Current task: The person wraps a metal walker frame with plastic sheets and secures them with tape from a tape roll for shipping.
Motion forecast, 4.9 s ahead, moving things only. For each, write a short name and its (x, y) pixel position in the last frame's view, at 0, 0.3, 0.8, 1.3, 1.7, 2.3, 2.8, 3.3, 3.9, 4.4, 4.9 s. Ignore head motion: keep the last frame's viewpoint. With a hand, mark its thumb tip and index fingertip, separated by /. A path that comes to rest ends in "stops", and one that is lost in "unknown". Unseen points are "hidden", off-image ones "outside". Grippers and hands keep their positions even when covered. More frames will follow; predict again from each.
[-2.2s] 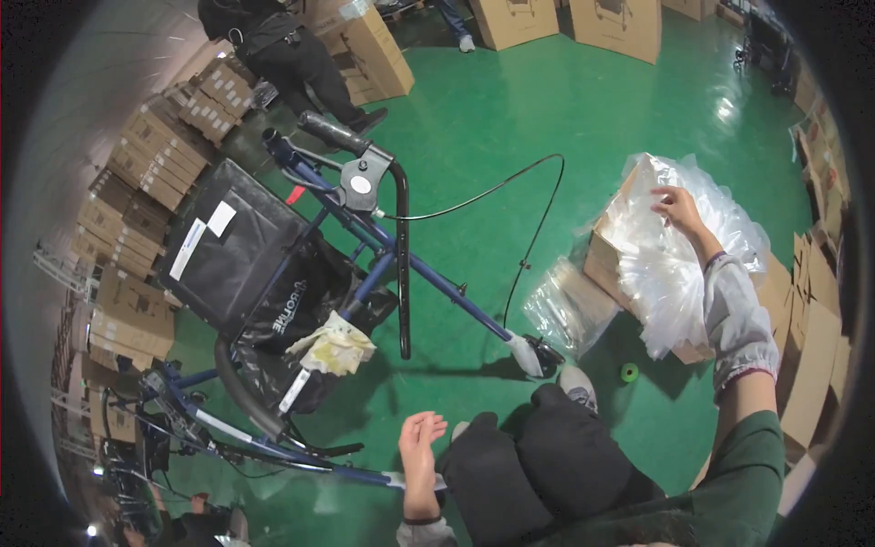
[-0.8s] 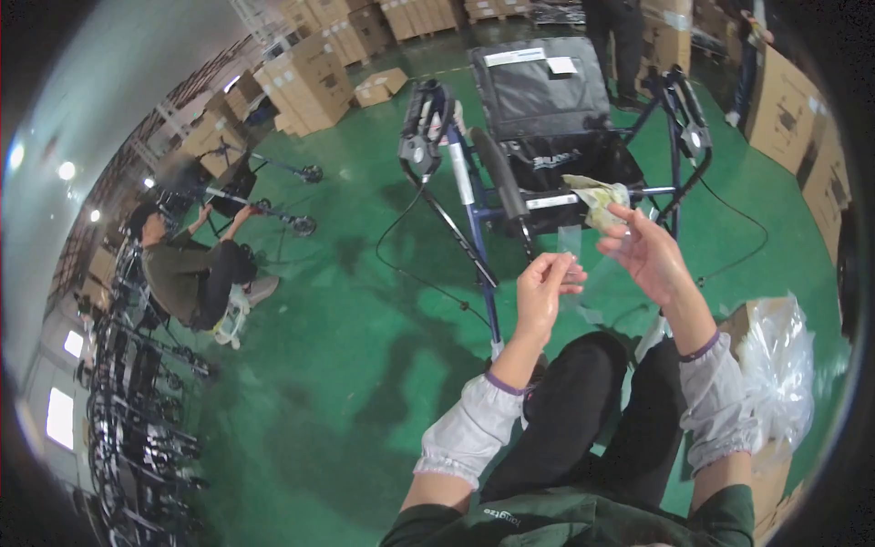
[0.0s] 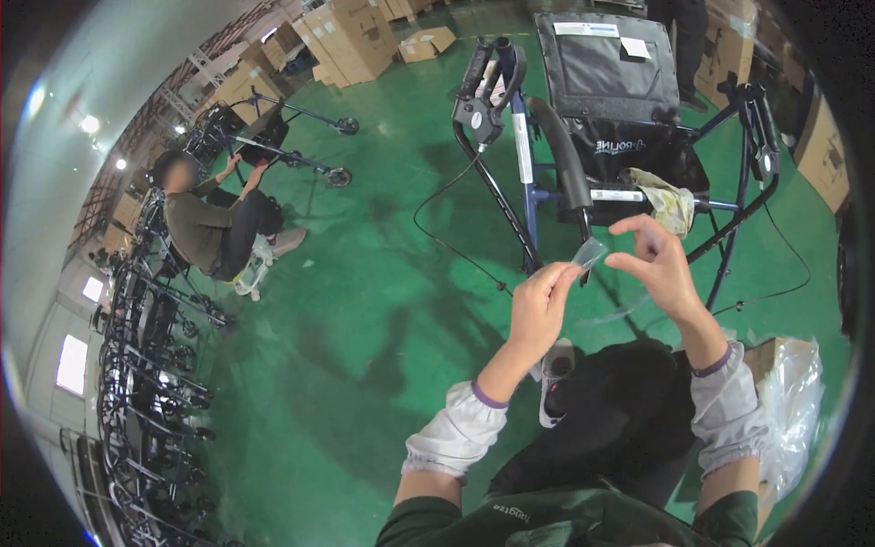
black walker handle with brake: (468, 144) (468, 144) (468, 144) (468, 144) (471, 149) (455, 149) (456, 151) (457, 152) (453, 154) stops
narrow clear plastic sleeve: (589, 256) (594, 266) (578, 273) (512, 279) (509, 313) (511, 335) (512, 334) (510, 298) (509, 306) (503, 278) (498, 256)
left hand: (572, 270)/(580, 277) (580, 276)/(585, 266) (563, 273)/(571, 270) (523, 276)/(516, 276) (523, 264)/(486, 288) (533, 301)/(504, 313) (537, 308)/(504, 319) (532, 279)/(513, 306) (499, 270)/(522, 283) (489, 262)/(516, 275) (450, 174)/(471, 191)
right hand: (606, 256)/(612, 239) (605, 266)/(607, 262) (580, 277)/(575, 271) (523, 259)/(542, 270) (516, 123)/(482, 90) (500, 132)/(472, 93) (503, 131)/(475, 91) (502, 131)/(473, 93) (504, 138)/(482, 95) (500, 140)/(479, 96) (495, 148)/(485, 108)

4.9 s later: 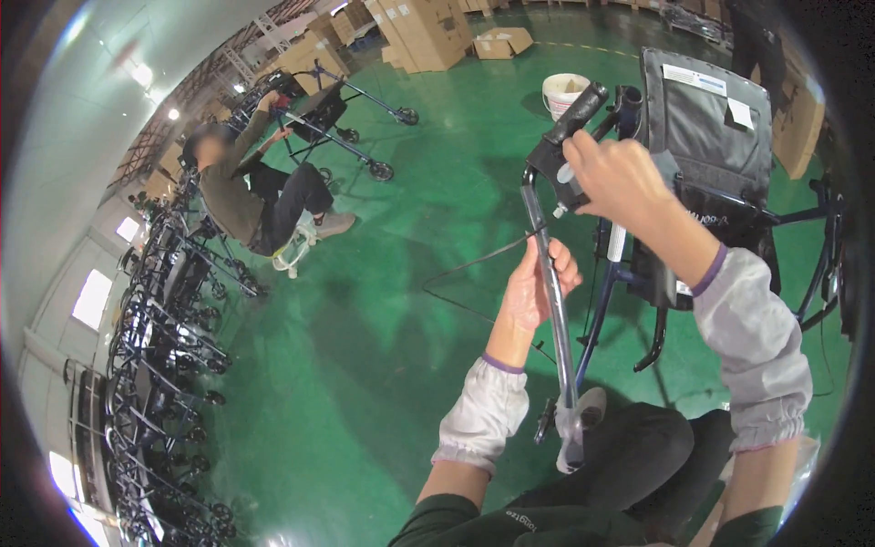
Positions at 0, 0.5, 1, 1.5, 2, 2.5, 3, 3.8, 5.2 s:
black walker handle with brake: (535, 208) (527, 198) (533, 203) (545, 215) (571, 246) (590, 260) (593, 259) (582, 249) (561, 210)
narrow clear plastic sleeve: (562, 342) (554, 318) (570, 313) (572, 315) (617, 316) (638, 322) (633, 315) (630, 311) (574, 283)
left hand: (529, 232)/(550, 260) (508, 185)/(536, 215) (517, 164)/(541, 193) (572, 356)/(609, 370) (664, 396)/(670, 384) (700, 399)/(704, 386) (701, 392)/(706, 381) (697, 390)/(700, 377) (776, 397)/(772, 393)
right hand: (585, 208)/(585, 160) (596, 176)/(572, 141) (595, 169)/(573, 144) (599, 180)/(588, 162) (675, 447)/(686, 444) (714, 433)/(714, 436) (714, 416)/(713, 425) (707, 413)/(704, 417) (801, 390)/(785, 363)

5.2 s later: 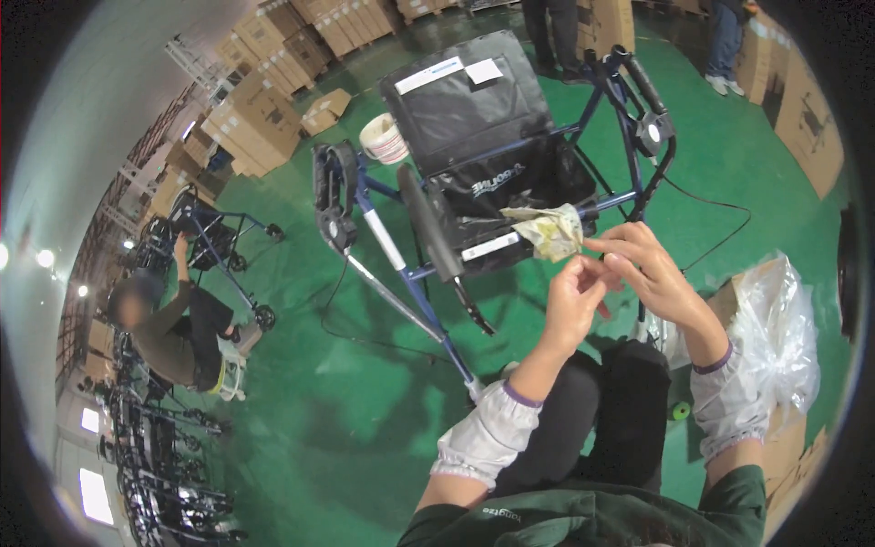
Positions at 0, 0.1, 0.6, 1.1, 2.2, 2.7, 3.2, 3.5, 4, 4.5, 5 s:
narrow clear plastic sleeve: (599, 273) (620, 270) (618, 255) (598, 261) (573, 289) (566, 306) (588, 314) (592, 312) (593, 302) (598, 293) (600, 288)
left hand: (614, 275)/(605, 274) (616, 274)/(614, 279) (597, 260)/(606, 266) (584, 266)/(587, 270) (598, 278)/(566, 289) (584, 299)/(555, 303) (601, 316)/(571, 312) (607, 319)/(577, 316) (615, 309)/(587, 317) (604, 287)/(598, 304) (599, 277)/(607, 309)
right hand: (615, 252)/(588, 244) (625, 255)/(622, 259) (628, 251)/(640, 232) (604, 261)/(616, 253) (621, 173)/(614, 180) (643, 98)/(645, 69) (641, 98)/(644, 76) stops

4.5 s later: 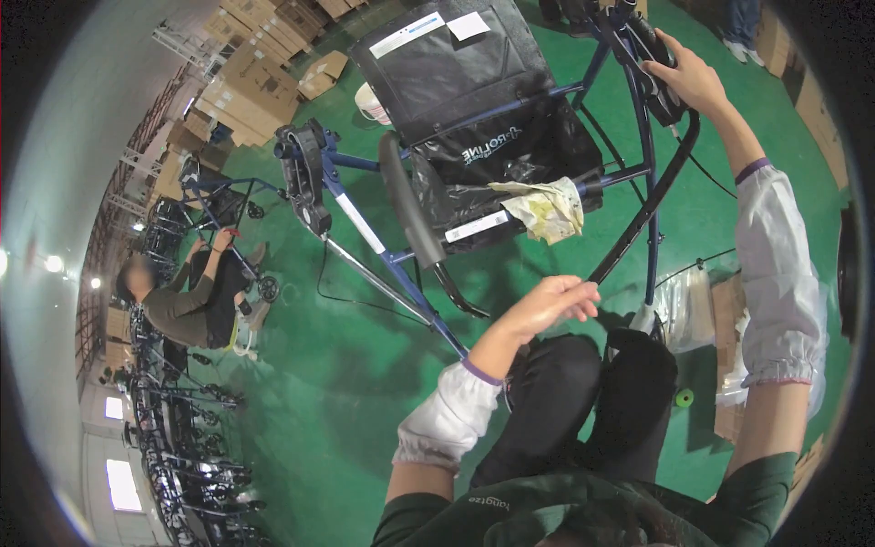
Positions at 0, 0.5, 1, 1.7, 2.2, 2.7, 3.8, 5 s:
black walker handle with brake: (693, 127) (693, 127) (693, 126) (698, 123) (699, 126) (695, 127) (702, 117) (700, 87)
narrow clear plastic sleeve: (591, 289) (589, 289) (611, 270) (621, 280) (649, 256) (646, 256) (671, 200) (712, 171)
left hand: (598, 284)/(590, 300) (590, 276)/(599, 311) (661, 184)/(669, 218) (660, 203)/(666, 237) (677, 170)/(686, 201) (668, 169)/(687, 215) (672, 246)/(672, 274) (732, 243)/(730, 240)
right hand: (645, 59)/(656, 36) (644, 58)/(654, 37) (644, 57)/(654, 35) (646, 51)/(652, 33) (648, 57)/(649, 38) (648, 53)/(650, 29) (697, 88)/(695, 108) (719, 276)/(719, 271)

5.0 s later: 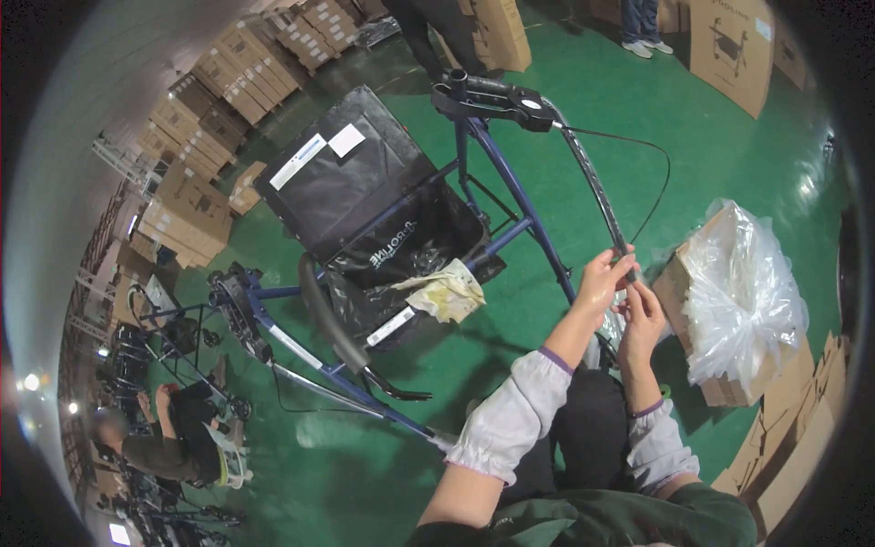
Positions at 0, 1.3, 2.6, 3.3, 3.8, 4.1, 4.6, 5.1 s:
black walker handle with brake: (559, 120) (546, 126) (548, 153) stops
narrow clear plastic sleeve: (597, 191) (585, 197) (555, 225) stops
wide clear plastic sleeve: hidden hidden (682, 308) (608, 349) (418, 500) (355, 482) (368, 450) (399, 448)
left hand: (631, 254)/(631, 250) (623, 261)/(623, 260) (694, 320)/(686, 289) (555, 350)/(531, 374) (365, 519)/(376, 514) (259, 529)/(278, 527) (300, 535)/(309, 518) (337, 522)/(340, 524)
right hand: (630, 288)/(631, 282) (622, 292)/(624, 283) (682, 307)/(679, 307) (724, 276)/(718, 256) (469, 463)/(468, 454) (483, 381)/(481, 370) (507, 288)/(504, 278) (493, 274)/(503, 295)

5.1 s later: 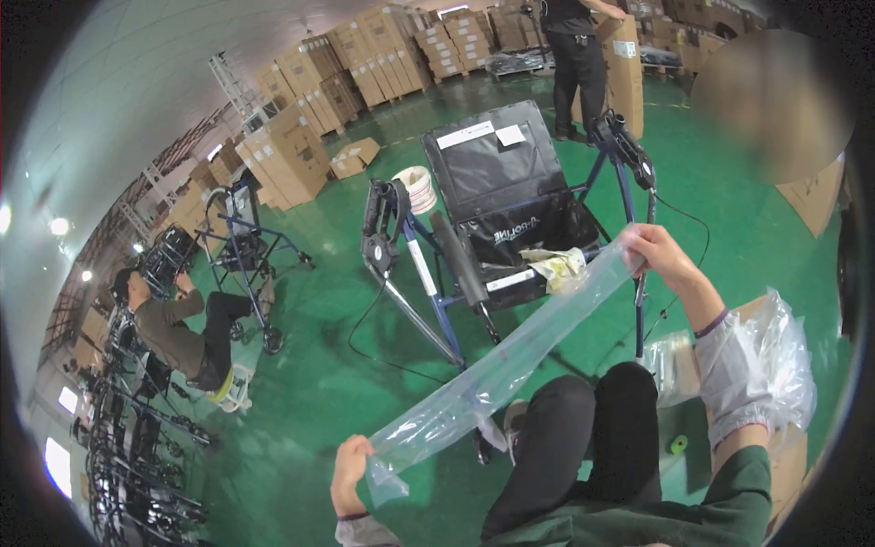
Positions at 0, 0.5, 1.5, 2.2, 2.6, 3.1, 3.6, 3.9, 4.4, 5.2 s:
wide clear plastic sleeve: (503, 366) (481, 386) (444, 468) (460, 457) (458, 460) (421, 422) (382, 448) (382, 445) (298, 446) (409, 450)
padded black backrest bar: (459, 260) (459, 260) (459, 260) (459, 260) (459, 260) (459, 260) (459, 260) (459, 260) (460, 269) (467, 341)
left hand: (365, 455)/(368, 457) (354, 456)/(355, 461) (441, 430)/(443, 444) (446, 435)/(446, 447) (440, 443)/(437, 449) (406, 438)/(407, 450) (385, 454)/(377, 476) (388, 455)/(379, 478) (237, 461)/(249, 464) (423, 407)/(442, 415)
right hand: (626, 238)/(629, 254) (590, 260)/(593, 272) (448, 450)/(451, 443) (442, 443)/(447, 438) (452, 439)/(444, 432) (448, 420)/(438, 419) (423, 424)/(413, 419) (422, 424)/(405, 420) (452, 278)/(464, 252) (450, 262)/(445, 263)

